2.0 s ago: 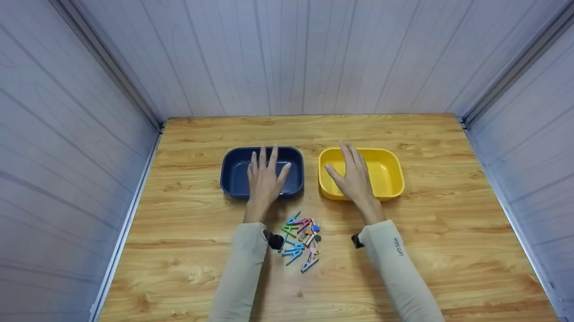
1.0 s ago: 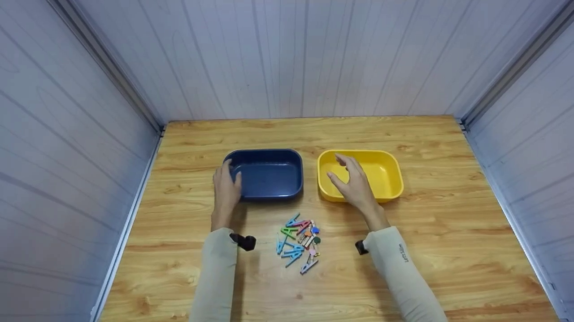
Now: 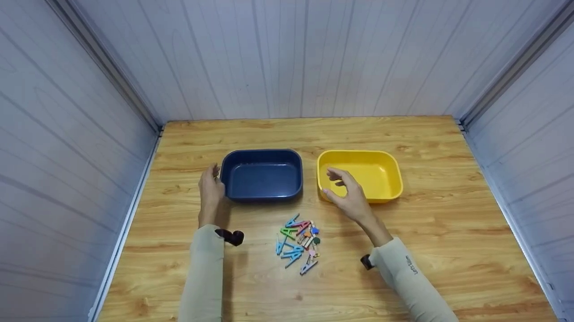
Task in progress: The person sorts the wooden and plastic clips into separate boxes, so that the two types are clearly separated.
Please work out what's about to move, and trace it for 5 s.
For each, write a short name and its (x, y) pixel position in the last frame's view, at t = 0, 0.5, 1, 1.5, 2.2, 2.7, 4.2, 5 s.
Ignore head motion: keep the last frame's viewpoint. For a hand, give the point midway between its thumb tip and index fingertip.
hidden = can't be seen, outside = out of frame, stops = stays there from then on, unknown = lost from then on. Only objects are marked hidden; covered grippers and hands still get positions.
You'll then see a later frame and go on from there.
small wooden clip with blue decoration: (314, 228) (314, 228) (314, 228) (314, 228) (313, 228) (313, 228) (310, 219) (301, 200)
right hand: (322, 178) (325, 192) (321, 202) (315, 218) (309, 226) (309, 224) (307, 215) (301, 198)

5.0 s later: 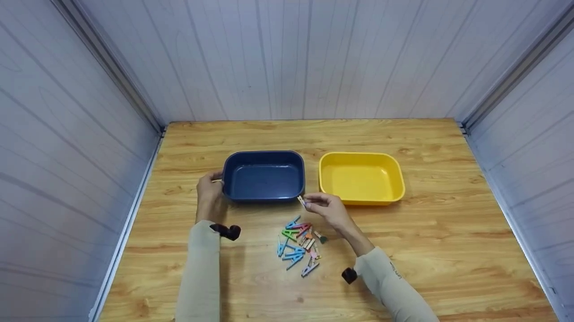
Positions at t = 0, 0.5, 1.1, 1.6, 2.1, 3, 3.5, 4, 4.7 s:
small wooden clip with blue decoration: (302, 201) (299, 193) (291, 180) (286, 175) (280, 174) (281, 174) (280, 179) stops
right hand: (303, 199) (299, 191) (291, 178) (285, 173) (280, 172) (281, 172) (281, 171) (281, 169) (287, 173)

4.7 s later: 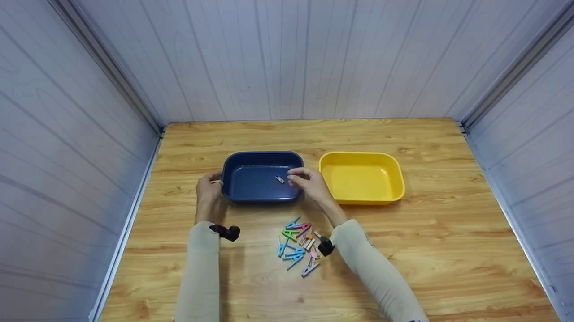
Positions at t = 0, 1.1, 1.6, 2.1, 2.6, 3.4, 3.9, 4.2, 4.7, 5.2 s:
small wooden clip with dark green decoration: (319, 237) (319, 237) (319, 237) (319, 237) (319, 237) (321, 235) (320, 230) (318, 227) (319, 222) (317, 216)
right hand: (287, 173) (295, 203) (301, 210) (305, 222) (313, 228) (315, 234) (316, 229) (315, 226) (316, 219) (315, 214)

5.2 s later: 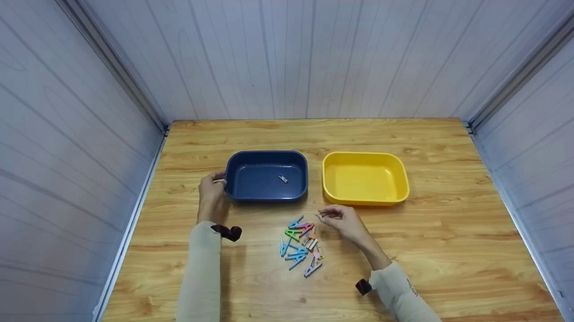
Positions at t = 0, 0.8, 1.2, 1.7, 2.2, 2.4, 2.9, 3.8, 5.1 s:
small wooden clip with dark green decoration: (320, 216) (312, 201) (305, 194) (298, 187) (293, 181) (291, 179) (284, 180) (283, 178) (287, 193)
right hand: (318, 214) (310, 199) (304, 192) (297, 185) (292, 179) (290, 176) (283, 177) (282, 174) (285, 172)

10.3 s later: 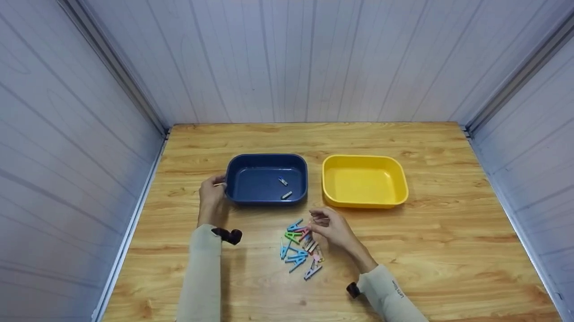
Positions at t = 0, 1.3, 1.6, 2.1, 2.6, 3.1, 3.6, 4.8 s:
small wooden clip with orange decoration: (311, 223) (300, 195) (297, 190) (293, 185) (289, 180) (286, 178) (284, 175) (276, 190)
right hand: (307, 217) (298, 192) (295, 187) (291, 181) (287, 177) (284, 175) (281, 172) (285, 174)

